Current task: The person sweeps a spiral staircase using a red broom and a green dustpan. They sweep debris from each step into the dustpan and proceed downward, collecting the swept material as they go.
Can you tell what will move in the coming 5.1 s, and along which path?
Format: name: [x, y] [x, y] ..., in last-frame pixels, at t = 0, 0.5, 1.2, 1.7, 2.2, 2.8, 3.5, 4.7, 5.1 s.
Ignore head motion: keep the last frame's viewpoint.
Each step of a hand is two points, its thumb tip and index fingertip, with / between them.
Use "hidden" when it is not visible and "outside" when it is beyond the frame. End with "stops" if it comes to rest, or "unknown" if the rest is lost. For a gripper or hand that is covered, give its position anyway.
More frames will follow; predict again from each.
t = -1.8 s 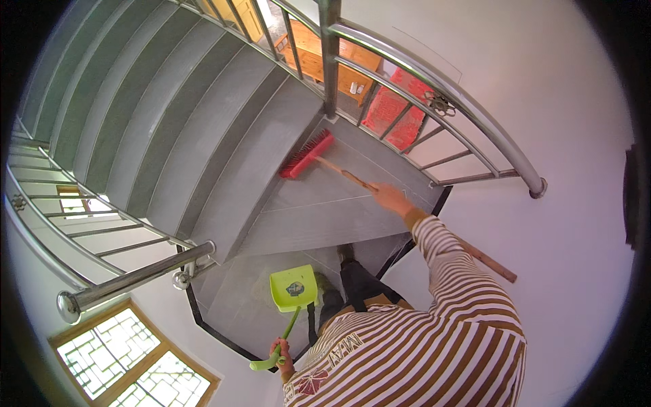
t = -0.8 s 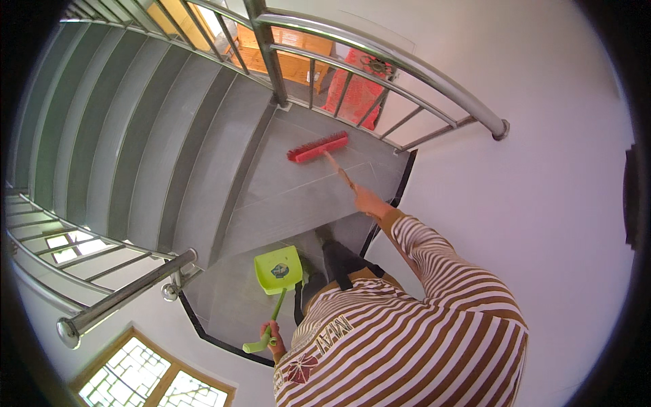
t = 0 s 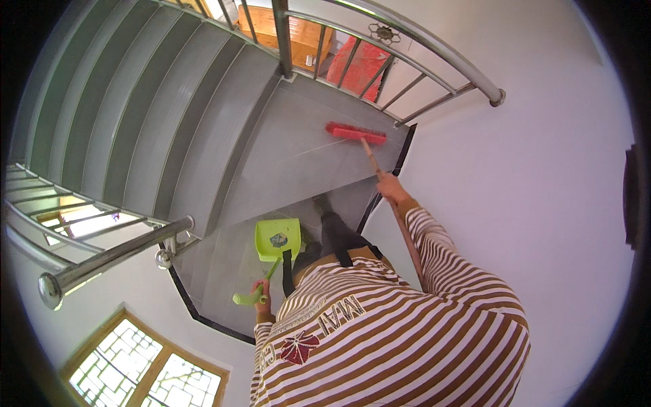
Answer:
red broom with wooden handle: [358, 134] [302, 200] [358, 150] [327, 192] [288, 170] [308, 133] [253, 218] [306, 245] [264, 248]
green long-handled dustpan: [279, 241] [275, 244] [275, 247] [269, 254] [270, 266] [260, 277] [239, 274] [248, 275] [243, 283]
left hand: [266, 280]/[266, 283] [271, 276]/[269, 278] [267, 279]/[265, 281] [264, 289]/[263, 292] [273, 308]/[274, 309] [253, 310]/[254, 311] [237, 299]/[236, 301] [237, 299]/[236, 300] [233, 308]/[233, 309]
right hand: [379, 180]/[379, 175] [342, 242]/[338, 235] [380, 203]/[380, 196] [369, 238]/[364, 224] [358, 196]/[349, 182] [348, 170]/[349, 167] [305, 263]/[302, 252] [336, 283]/[335, 274] [315, 277]/[312, 270]

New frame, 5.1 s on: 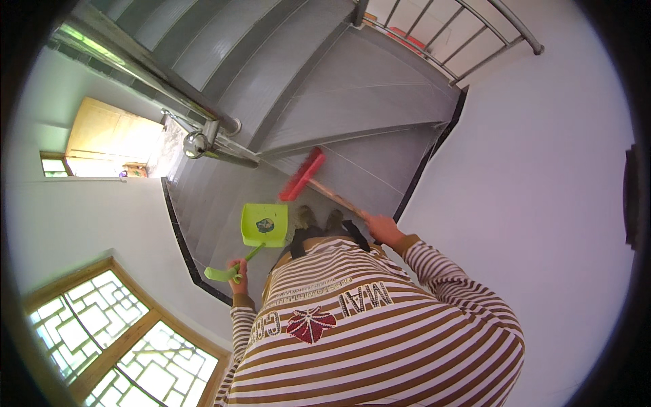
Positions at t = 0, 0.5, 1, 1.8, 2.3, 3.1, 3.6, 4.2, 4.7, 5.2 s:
red broom with wooden handle: [304, 176] [271, 181] [339, 172] [362, 160] [384, 148] [398, 164] [420, 140] [401, 186] [390, 193] [367, 198]
green long-handled dustpan: [264, 226] [253, 246] [261, 235] [277, 222] [286, 223] [292, 215] [291, 216] [297, 214] stops
left hand: [243, 260]/[243, 262] [241, 278]/[240, 280] [246, 264]/[244, 266] [254, 255]/[252, 257] [259, 249]/[257, 251] [261, 240]/[258, 242] [252, 253]/[249, 254] [260, 240]/[257, 242] [267, 235]/[264, 235] [278, 229]/[274, 228]
right hand: [368, 224]/[364, 215] [328, 197]/[319, 191] [389, 210]/[387, 204] [399, 199]/[398, 197] [414, 190]/[414, 193] [425, 215]/[425, 217] [444, 171]/[444, 174] [390, 244]/[392, 242] [379, 261]/[381, 259] [360, 255]/[362, 251]

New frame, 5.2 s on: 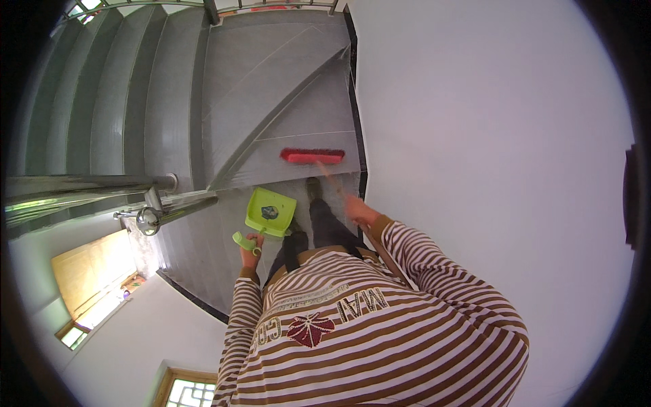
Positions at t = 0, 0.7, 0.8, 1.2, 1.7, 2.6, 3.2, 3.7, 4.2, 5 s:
red broom with wooden handle: [314, 158] [306, 126] [312, 124] [268, 205] [329, 159] [301, 108] [276, 197] [298, 130] [264, 215] [303, 190]
green long-handled dustpan: [270, 213] [272, 208] [273, 207] [274, 205] [274, 203] [276, 198] [276, 201] [265, 208] [251, 222] [248, 265]
left hand: [262, 236]/[258, 237] [266, 233]/[264, 234] [267, 233]/[264, 234] [269, 230]/[265, 231] [267, 228]/[264, 230] [269, 229]/[266, 231] [270, 228]/[266, 231] [264, 238]/[261, 239] [256, 251]/[253, 252] [244, 295]/[241, 296]
right hand: [344, 207]/[343, 203] [341, 174]/[341, 167] [342, 173]/[342, 166] [334, 240]/[326, 227] [360, 212]/[357, 202] [340, 151]/[336, 144] [340, 234]/[331, 226] [339, 180]/[334, 166] [329, 252]/[318, 237] [354, 255]/[351, 238]

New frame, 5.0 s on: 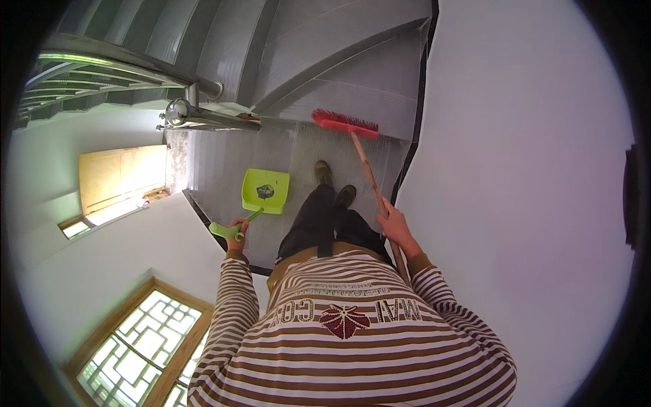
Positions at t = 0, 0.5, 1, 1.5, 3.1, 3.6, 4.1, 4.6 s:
red broom with wooden handle: [348, 126] [350, 173] [338, 189] [334, 214] [332, 234] [333, 231] [337, 223] [332, 213]
left hand: [248, 222]/[245, 222] [241, 228]/[238, 226] [236, 233]/[234, 231] [225, 235]/[223, 234] [223, 220]/[222, 217] [206, 212]/[209, 208] [209, 208]/[211, 206] [258, 217]/[257, 218]
right hand: [379, 216]/[383, 197] [374, 254]/[379, 237] [347, 274]/[355, 263] [341, 285]/[344, 280] [320, 300]/[321, 302] [312, 305]/[314, 303] [317, 299]/[322, 296] [305, 304]/[312, 301]

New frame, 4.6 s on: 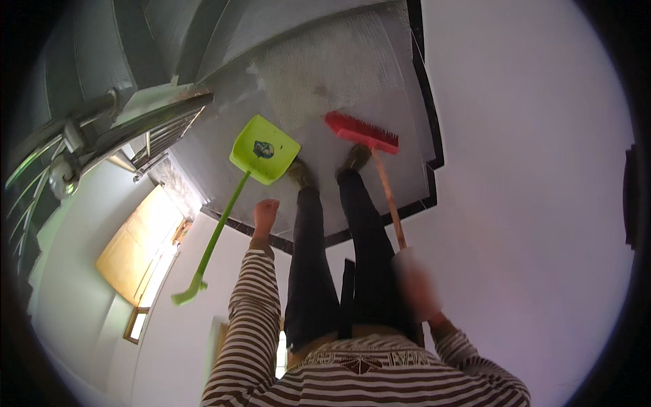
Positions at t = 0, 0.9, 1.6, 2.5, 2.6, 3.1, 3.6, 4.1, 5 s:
red broom with wooden handle: [365, 136] [374, 111] [412, 124] [443, 144] [435, 138] [440, 137] [421, 142] [432, 137] [354, 149]
gray floor mat: [323, 69] [326, 63] [335, 69] [292, 215] [276, 232] [284, 244] [260, 320] [278, 333] [247, 307]
left hand: [276, 201]/[276, 202] [289, 122]/[280, 128] [324, 96]/[320, 99] [271, 188]/[276, 187] [245, 203]/[248, 199] [243, 227]/[242, 219] [231, 273]/[232, 266] [227, 261]/[232, 247] [228, 263]/[225, 262]
right hand: [403, 279]/[409, 269] [411, 276]/[415, 269] [414, 294]/[421, 287] [425, 285]/[430, 277] [429, 277]/[435, 268] [433, 274]/[441, 266] [426, 276]/[435, 268] [432, 273]/[441, 266] [427, 256]/[430, 248]

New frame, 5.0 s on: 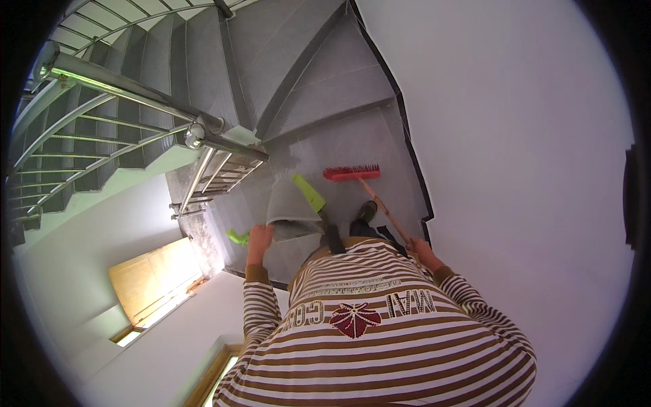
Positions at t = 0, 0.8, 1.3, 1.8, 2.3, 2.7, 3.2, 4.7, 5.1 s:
red broom with wooden handle: [354, 174] [317, 156] [291, 110] [262, 60] [337, 161] [290, 158] [306, 141] [374, 141] [384, 109]
gray floor mat: [290, 212] [286, 223] [271, 222] [273, 218] [280, 215] [279, 218] [292, 213] [305, 196] [313, 193]
left hand: [272, 227]/[267, 232] [265, 237]/[269, 248] [262, 241]/[269, 252] [266, 241]/[273, 253] [267, 235]/[276, 242] [262, 237]/[269, 246] [270, 241]/[274, 255] [274, 215]/[279, 216] [280, 213]/[280, 219]
right hand: [405, 246]/[408, 243] [391, 214]/[390, 203] [402, 206]/[399, 189] [346, 96]/[343, 89] [426, 210]/[422, 201] [372, 188]/[368, 183] [365, 166]/[362, 161] [428, 208]/[425, 200] [416, 158]/[415, 155]

